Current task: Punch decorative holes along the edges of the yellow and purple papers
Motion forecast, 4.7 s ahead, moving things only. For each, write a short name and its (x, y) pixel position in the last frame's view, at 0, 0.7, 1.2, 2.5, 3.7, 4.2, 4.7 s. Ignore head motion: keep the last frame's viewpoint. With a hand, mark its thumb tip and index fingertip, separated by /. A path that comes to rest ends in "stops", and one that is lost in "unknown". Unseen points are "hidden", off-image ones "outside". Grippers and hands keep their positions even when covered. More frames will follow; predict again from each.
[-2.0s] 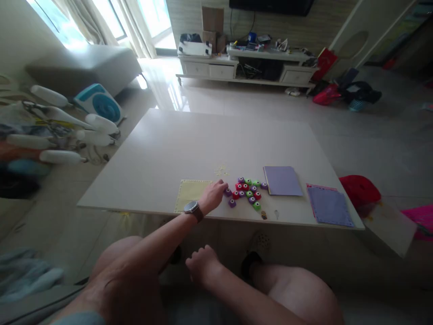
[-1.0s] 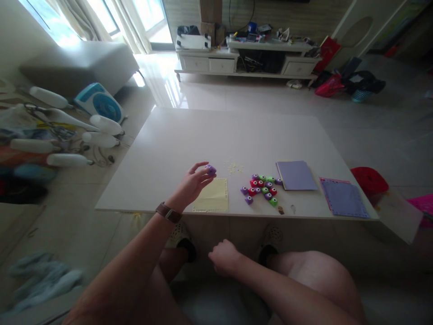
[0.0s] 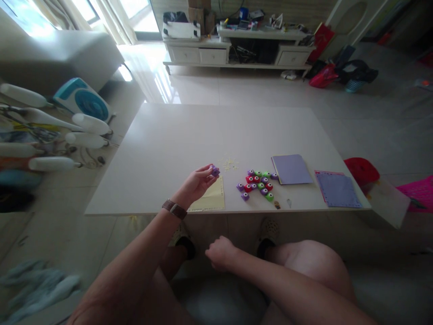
purple craft punch: (215, 172) (218, 173) (220, 180) (236, 197) (230, 198) stops
left hand: (212, 170)/(212, 166) (218, 174)/(217, 169) (219, 179)/(221, 174) (214, 211)/(222, 199) (216, 206)/(220, 209) stops
right hand: (213, 264)/(212, 259) (212, 254)/(211, 249) (229, 183)/(228, 180) (238, 202)/(232, 198) (232, 200)/(227, 199) stops

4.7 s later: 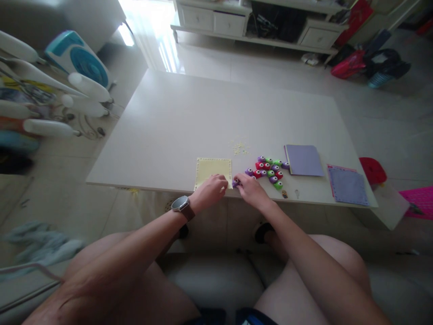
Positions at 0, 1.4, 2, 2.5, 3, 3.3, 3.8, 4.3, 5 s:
left hand: (223, 189)/(227, 193) (222, 193)/(228, 179) (221, 190)/(228, 178) (221, 190)/(228, 179) (225, 187)/(228, 176) (234, 178)/(228, 178) (235, 178)/(231, 178) (228, 178)/(227, 173) (217, 186)/(222, 176)
right hand: (239, 184)/(233, 184) (233, 183)/(238, 185) (233, 179)/(233, 181) (233, 179)/(234, 180) (232, 179)/(235, 180) (231, 178)/(235, 179) (231, 178)/(236, 178) (230, 178)/(233, 179) (238, 181)/(237, 181)

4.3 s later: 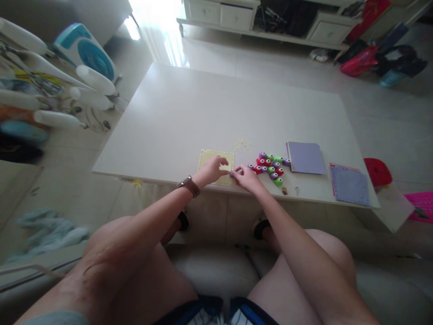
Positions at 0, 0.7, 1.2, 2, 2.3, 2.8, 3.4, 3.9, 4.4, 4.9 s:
purple craft punch: (233, 174) (236, 175) (234, 174) (240, 178) (238, 178) (239, 178) (241, 179) (240, 179) (232, 174) (197, 153)
left hand: (228, 173)/(227, 168) (218, 180)/(223, 171) (218, 180)/(224, 171) (218, 180)/(223, 172) (218, 180)/(223, 172) (218, 181)/(223, 172) (218, 180)/(223, 172) (220, 180)/(224, 172) (232, 178)/(235, 174) (197, 157)/(197, 156)
right hand: (231, 173)/(234, 174) (239, 177)/(237, 176) (234, 177)/(232, 175) (239, 179)/(237, 175) (236, 181)/(235, 180) (236, 176)/(236, 165) (248, 175)/(244, 171) (239, 178)/(238, 178) (231, 172)/(233, 175) (228, 187)/(223, 176)

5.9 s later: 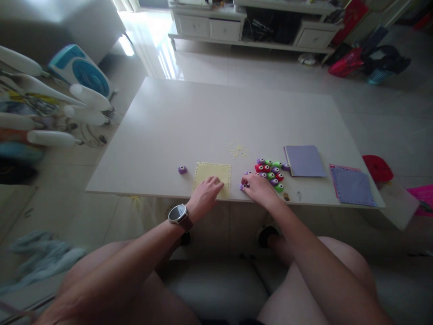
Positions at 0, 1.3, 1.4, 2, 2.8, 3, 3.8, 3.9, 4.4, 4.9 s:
purple craft punch: (244, 187) (237, 188) (237, 187) (234, 187) stops
left hand: (213, 197)/(224, 191) (219, 192)/(224, 196) (219, 192)/(224, 196) (221, 195)/(226, 195) (222, 196)/(227, 189) (223, 196)/(227, 188) (234, 185)/(229, 187) (235, 185)/(229, 188) (233, 186)/(229, 188) (232, 188)/(225, 187)
right hand: (245, 187)/(242, 186) (238, 187)/(235, 187) (238, 187)/(235, 188) (234, 187)/(232, 188) (234, 187)/(232, 187) (234, 187)/(232, 188) (231, 186)/(238, 189) stops

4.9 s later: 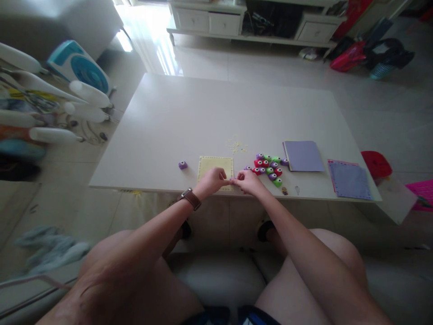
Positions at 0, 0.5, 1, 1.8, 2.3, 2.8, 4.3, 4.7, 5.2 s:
purple craft punch: (232, 182) (238, 182) (240, 175) (243, 181) (242, 185) hidden (238, 179) (227, 176) (189, 169)
yellow paper with punched edges: (216, 172) (214, 174) (214, 175) (213, 174) (207, 175) (208, 175) (216, 175) stops
left hand: (231, 183)/(225, 182) (219, 188)/(215, 185) (220, 188)/(216, 186) (229, 192)/(233, 178) (221, 192)/(224, 178) (221, 192)/(224, 178) (226, 187)/(230, 169) (228, 178)/(229, 177) (186, 172)/(191, 169)
right hand: (230, 181)/(236, 183) (239, 183)/(241, 180) (239, 177)/(239, 176) (246, 183)/(243, 180) (244, 188)/(239, 180) (243, 182)/(237, 167) (240, 178)/(238, 180) (233, 179)/(227, 175) (240, 175)/(236, 173)

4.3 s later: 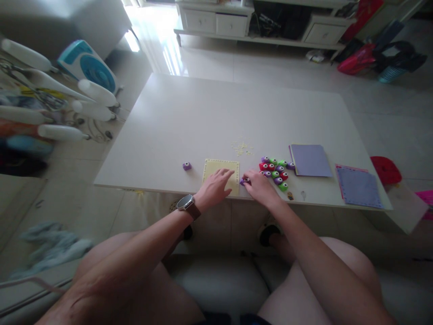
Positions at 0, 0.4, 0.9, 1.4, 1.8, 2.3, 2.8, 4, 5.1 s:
purple craft punch: (243, 182) (232, 179) (193, 171) (193, 169) stops
purple craft punch: hidden hidden hidden (253, 174) (250, 178) (248, 184) (246, 186) (245, 187) (242, 185)
left hand: (230, 189)/(235, 171) (233, 181)/(234, 180) (190, 173)/(195, 171) (196, 168)/(200, 161) (223, 192)/(228, 182) (224, 195)/(233, 190) (226, 189)/(229, 194) (227, 189)/(228, 194) (228, 192)/(234, 182)
right hand: (245, 181)/(242, 183) (238, 182)/(232, 178) (245, 178)/(241, 176) (262, 176)/(254, 173) (254, 179)/(248, 175) (250, 184)/(248, 183) (248, 186)/(245, 186) (246, 185)/(243, 187) (244, 185)/(242, 183)

